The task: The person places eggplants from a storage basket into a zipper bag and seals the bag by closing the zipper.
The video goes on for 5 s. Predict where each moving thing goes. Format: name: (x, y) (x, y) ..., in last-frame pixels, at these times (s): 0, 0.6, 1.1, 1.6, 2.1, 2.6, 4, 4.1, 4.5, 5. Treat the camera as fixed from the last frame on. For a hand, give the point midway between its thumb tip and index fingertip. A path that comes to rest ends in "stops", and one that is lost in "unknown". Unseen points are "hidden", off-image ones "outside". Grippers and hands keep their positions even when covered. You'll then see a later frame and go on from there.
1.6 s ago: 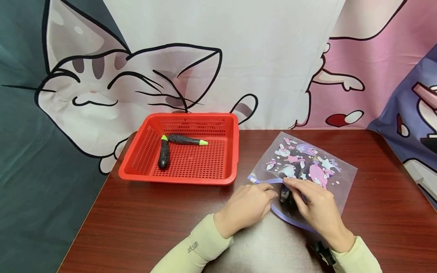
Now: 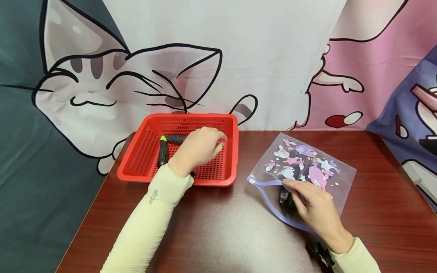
dark eggplant with pale green stem: (180, 140) (180, 140) (180, 140) (180, 140) (180, 139) (180, 139) (180, 137) (180, 136) (191, 134) (203, 134)
left hand: (223, 142) (216, 136) (208, 139) (205, 141) (205, 143) (204, 143) (203, 140) (203, 139) (206, 136) (210, 135)

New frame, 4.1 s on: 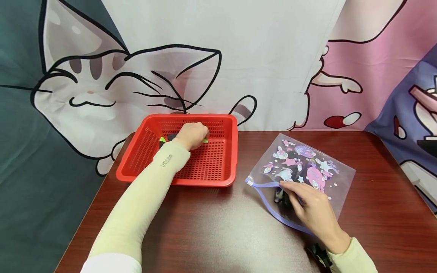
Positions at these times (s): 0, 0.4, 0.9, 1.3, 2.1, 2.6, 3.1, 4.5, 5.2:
dark eggplant with pale green stem: (180, 137) (191, 134) (201, 134) (206, 134) (212, 139) (215, 148) (224, 159) (254, 205) (262, 209)
left hand: (203, 140) (205, 136) (210, 135) (214, 137) (216, 145) (222, 158) (230, 176) (252, 233) (260, 234)

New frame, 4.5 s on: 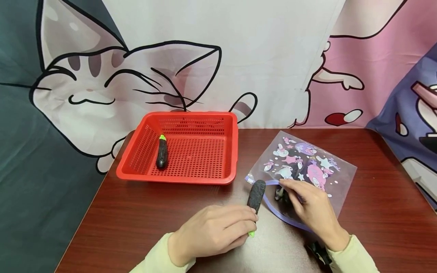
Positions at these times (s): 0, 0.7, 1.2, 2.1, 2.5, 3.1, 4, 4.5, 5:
dark eggplant with pale green stem: (255, 203) (262, 207) (267, 201) (272, 191) (274, 189) (277, 185) (279, 178) (280, 176) (280, 175)
left hand: (252, 231) (260, 232) (265, 222) (274, 209) (275, 206) (277, 204) (275, 199) stops

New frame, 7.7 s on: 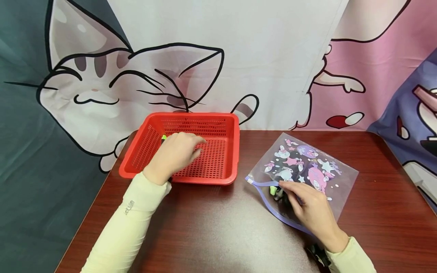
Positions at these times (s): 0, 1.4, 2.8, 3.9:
dark eggplant with bright green stem: (164, 140) (164, 140) hidden (180, 150)
left hand: (202, 146) (171, 137) unknown

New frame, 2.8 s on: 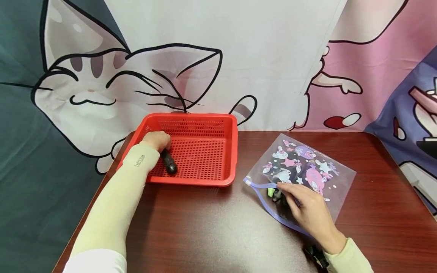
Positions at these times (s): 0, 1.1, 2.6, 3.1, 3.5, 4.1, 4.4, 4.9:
dark eggplant with bright green stem: hidden (181, 147) (221, 188) (242, 206) (256, 206) (271, 197) (278, 194) (284, 190)

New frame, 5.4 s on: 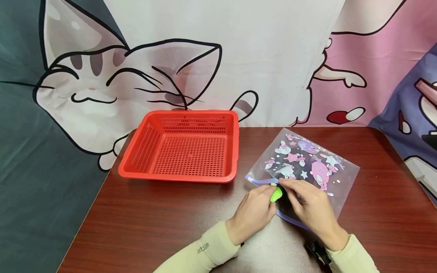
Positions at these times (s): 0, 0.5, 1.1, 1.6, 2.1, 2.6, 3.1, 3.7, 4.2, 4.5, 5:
left hand: (275, 196) (279, 195) (263, 194) (248, 179) (251, 187) (248, 199) stops
right hand: (284, 186) (283, 186) (284, 186) (286, 186) (281, 187) (259, 199) (256, 197) (258, 197) (261, 197) (266, 197) (270, 198)

